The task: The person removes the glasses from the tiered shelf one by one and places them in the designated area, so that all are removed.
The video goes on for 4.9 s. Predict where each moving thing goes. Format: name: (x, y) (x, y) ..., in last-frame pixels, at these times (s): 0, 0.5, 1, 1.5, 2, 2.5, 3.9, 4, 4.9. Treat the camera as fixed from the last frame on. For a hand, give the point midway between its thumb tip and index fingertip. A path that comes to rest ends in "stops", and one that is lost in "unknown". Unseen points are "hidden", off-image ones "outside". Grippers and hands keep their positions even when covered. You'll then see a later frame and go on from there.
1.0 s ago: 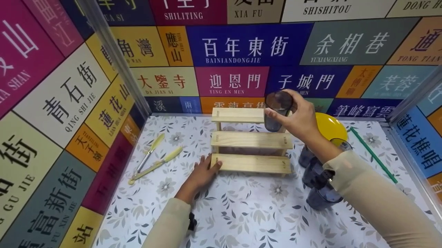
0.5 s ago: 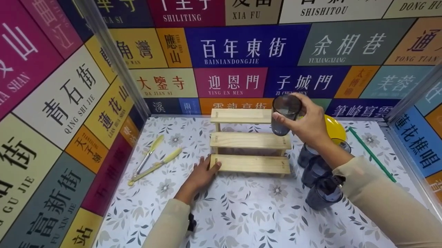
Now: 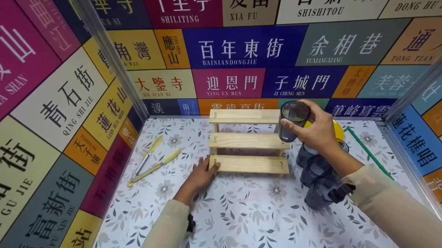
dark blue translucent glass: (292, 120) (301, 124) (310, 127) (320, 132) (329, 139) (340, 147) (363, 174) (364, 175) (355, 189)
right hand: (292, 109) (302, 112) (311, 115) (321, 120) (331, 128) (343, 137) (366, 162) (366, 163) (356, 176)

